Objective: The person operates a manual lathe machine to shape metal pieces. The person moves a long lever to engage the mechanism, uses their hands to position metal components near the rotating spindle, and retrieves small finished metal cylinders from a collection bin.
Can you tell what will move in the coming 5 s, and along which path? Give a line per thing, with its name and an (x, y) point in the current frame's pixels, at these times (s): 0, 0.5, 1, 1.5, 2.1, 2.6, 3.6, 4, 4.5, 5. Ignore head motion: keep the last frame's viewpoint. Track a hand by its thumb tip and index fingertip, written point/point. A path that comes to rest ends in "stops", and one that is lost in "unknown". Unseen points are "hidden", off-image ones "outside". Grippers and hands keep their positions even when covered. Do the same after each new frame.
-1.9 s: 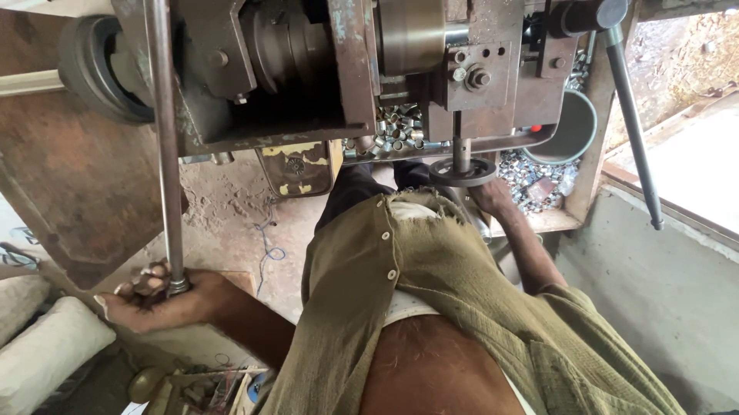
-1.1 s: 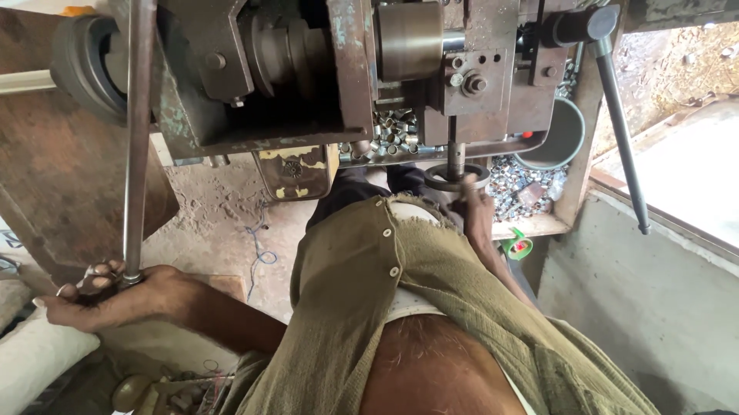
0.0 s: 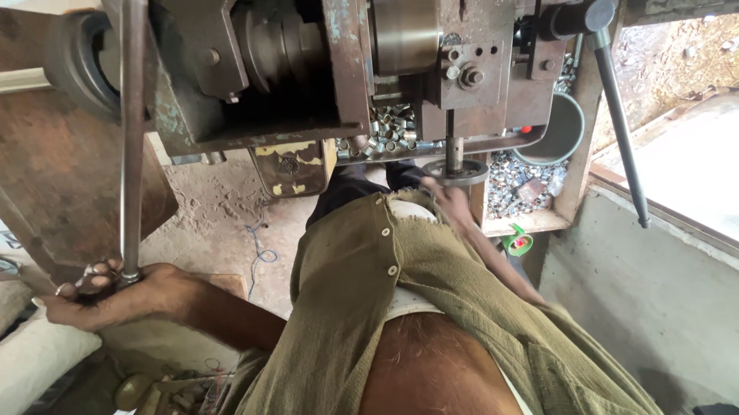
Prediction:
left hand: (45, 308)/(71, 284) (54, 308)/(85, 290) (37, 312)/(62, 285) (38, 309)/(72, 288) stops
right hand: (440, 178)/(433, 188) (430, 185)/(428, 181) (450, 189)/(444, 187) (490, 168)/(459, 182) (504, 160)/(474, 188) (448, 173)/(440, 176) (452, 178)/(451, 168) (492, 166)/(462, 178) (504, 161)/(473, 184) (423, 174)/(424, 179)

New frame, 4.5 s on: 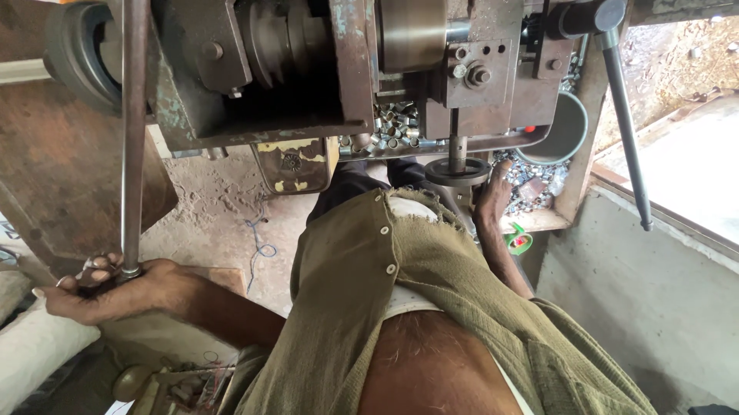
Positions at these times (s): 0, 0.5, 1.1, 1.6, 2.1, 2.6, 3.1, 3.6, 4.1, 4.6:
long shiny steel lever: (134, 136) (137, 135) (154, 136) (135, 133) (136, 135) (138, 137) stops
left hand: (45, 301)/(77, 283) (52, 297)/(80, 279) (92, 295)/(91, 278) (52, 295)/(77, 278) (55, 300)/(70, 275) (54, 299)/(83, 281) (60, 296)/(85, 280) (67, 298)/(85, 278) (54, 295)/(78, 278) (54, 297)/(83, 282)
right hand: (511, 164)/(479, 187) (429, 175)/(430, 180) (448, 174)/(437, 170) (444, 182)/(447, 174) (511, 166)/(473, 177) (511, 165)/(480, 188) (474, 187)/(467, 186) (444, 178)/(433, 169) (437, 183)/(440, 171) (511, 167)/(473, 181)

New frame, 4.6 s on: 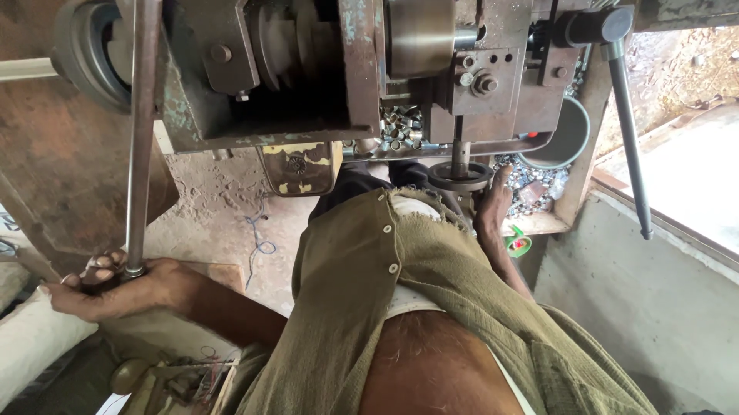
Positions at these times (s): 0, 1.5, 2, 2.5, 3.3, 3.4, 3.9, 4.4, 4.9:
long shiny steel lever: (142, 136) (153, 146) (151, 150) (146, 146) (149, 166) (146, 190) (197, 159) (217, 119) (209, 142)
metal handwheel with crank: (460, 175) (464, 171) (463, 174) (462, 173) (463, 166) (458, 167) (466, 160) (457, 140) (469, 131)
left hand: (52, 294)/(81, 279) (87, 283)/(75, 281) (91, 276)/(50, 280) (82, 281)/(49, 279) (64, 282)/(71, 263) (59, 292)/(73, 274) (140, 217)/(143, 200) (211, 190)/(196, 170) (203, 196)/(190, 184)
right hand: (512, 170)/(473, 183) (444, 177)/(438, 172) (446, 181)/(442, 176) (516, 168)/(480, 176) (433, 172)/(430, 177) (439, 166)/(438, 171) (435, 165)/(437, 165) (439, 168)/(440, 162) (439, 172)/(437, 161)

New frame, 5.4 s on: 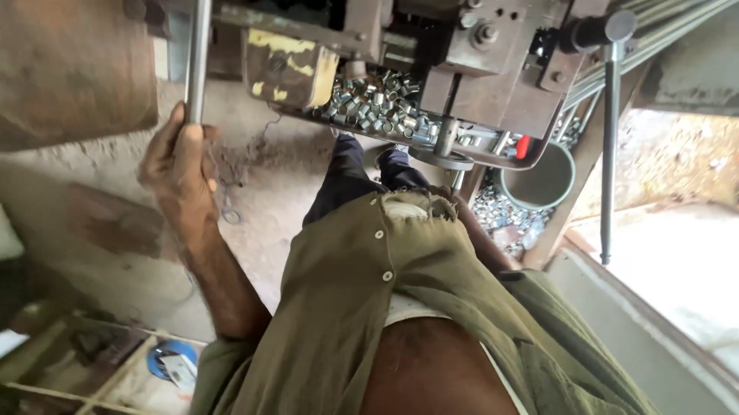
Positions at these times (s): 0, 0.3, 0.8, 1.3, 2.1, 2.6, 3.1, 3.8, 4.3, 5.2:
long shiny steel lever: (199, 63) (193, 37) (194, 32) (199, 40) (223, 64) (233, 82) (242, 58) outside outside (267, 9)
metal handwheel with crank: (441, 158) (435, 158) (435, 160) (438, 160) (448, 156) (457, 153) stops
left hand: (193, 131)/(183, 108) (188, 133)/(180, 110) (190, 137)/(180, 116) (191, 138)/(183, 118) (208, 162)/(78, 156) (60, 277)/(22, 174) (242, 121)/(211, 98) (268, 107)/(245, 127) (274, 112)/(267, 118) (277, 123)/(289, 126)
right hand: (425, 195)/(420, 181) (422, 206)/(419, 190) (430, 195)/(431, 193) (429, 185)/(433, 179) (425, 172)/(423, 151) (436, 149)/(427, 143) (440, 154)/(434, 141) (516, 148)/(515, 149) (587, 14)/outside outside

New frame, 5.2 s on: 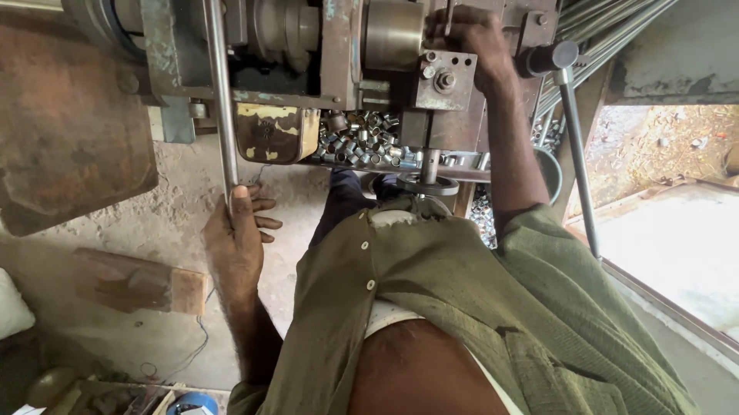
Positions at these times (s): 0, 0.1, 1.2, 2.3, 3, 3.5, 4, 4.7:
long shiny steel lever: (222, 98) (224, 103) (237, 126) (243, 121) (235, 82) (233, 90) (246, 132) (240, 150)
dark lever with round hub: (578, 159) (578, 159) (605, 42) (589, 59) (578, 152) (579, 155) (589, 162) (594, 158)
left hand: (239, 191)/(256, 189) (240, 188)/(257, 187) (246, 193)/(245, 181) (257, 187)/(233, 177) (254, 182)/(233, 173) (253, 186)/(231, 177) (263, 190)/(239, 182) (252, 201)/(233, 179)
right hand: (457, 28)/(442, 16) (460, 29)/(449, 14) (601, 53)/(615, 35) (577, 52)/(562, 61) (668, 87)/(616, 79) (664, 84)/(616, 77) (666, 76)/(608, 80) (605, 59)/(573, 66)

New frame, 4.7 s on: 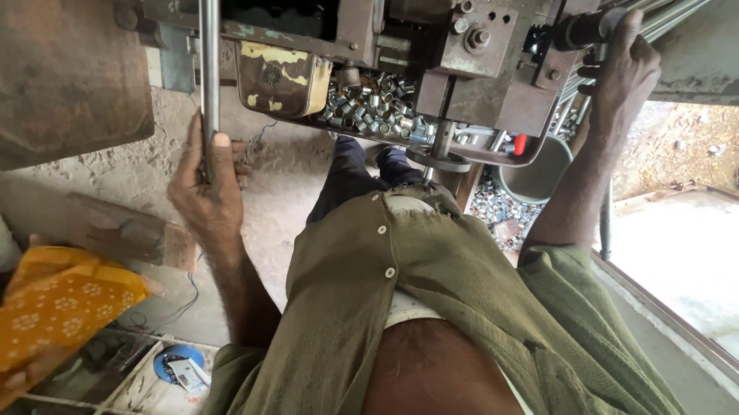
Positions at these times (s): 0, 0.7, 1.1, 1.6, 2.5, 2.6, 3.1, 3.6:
long shiny steel lever: (210, 78) (202, 71) (200, 77) (201, 87) (111, 104) (109, 103) (101, 101) (94, 99)
dark lever with round hub: (607, 141) (604, 121) (607, 122) (615, 139) (526, 95) (509, 92) (475, 83) (472, 89)
left hand: (220, 138)/(201, 111) (215, 113)/(189, 94) (212, 116)/(192, 80) (210, 98)/(209, 69) (214, 103)/(199, 64) (227, 93)/(215, 58) (243, 76)/(231, 55) (186, 100)/(174, 96)
right hand: (644, 21)/(605, 30) (620, 99)/(627, 108) (588, 154)/(598, 165) (598, 145)/(613, 141) (533, 162)/(542, 157) (517, 162)/(520, 152) (478, 155)/(491, 148) (481, 162)/(490, 156)

